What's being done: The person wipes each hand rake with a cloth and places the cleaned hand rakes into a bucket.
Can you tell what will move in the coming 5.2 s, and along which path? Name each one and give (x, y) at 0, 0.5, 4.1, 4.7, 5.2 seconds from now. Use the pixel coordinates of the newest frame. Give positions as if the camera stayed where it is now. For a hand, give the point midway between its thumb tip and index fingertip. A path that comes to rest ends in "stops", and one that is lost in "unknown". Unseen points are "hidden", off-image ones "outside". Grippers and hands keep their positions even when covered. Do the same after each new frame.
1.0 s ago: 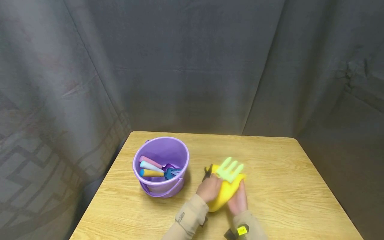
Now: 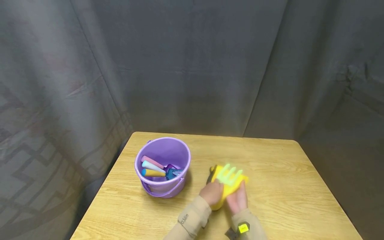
light green hand rake: (226, 180) hidden (226, 186) (227, 191) (229, 191)
yellow cloth with dark trim: (229, 187) (235, 183) (230, 184) (236, 184) (240, 182)
right hand: (244, 178) (250, 178) (247, 180) (252, 180) (257, 179)

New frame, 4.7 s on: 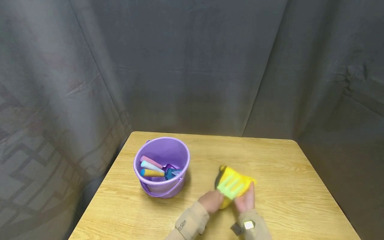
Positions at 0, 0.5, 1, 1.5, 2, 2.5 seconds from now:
light green hand rake: (226, 191) (228, 191) (227, 191) (226, 192) (218, 182) hidden
yellow cloth with dark trim: (235, 184) (239, 182) (242, 185) (244, 190) (242, 193) hidden
left hand: (224, 203) (227, 198) (223, 202) (223, 201) (215, 191) unknown
right hand: (251, 180) (256, 179) (258, 179) (260, 185) (263, 188) unknown

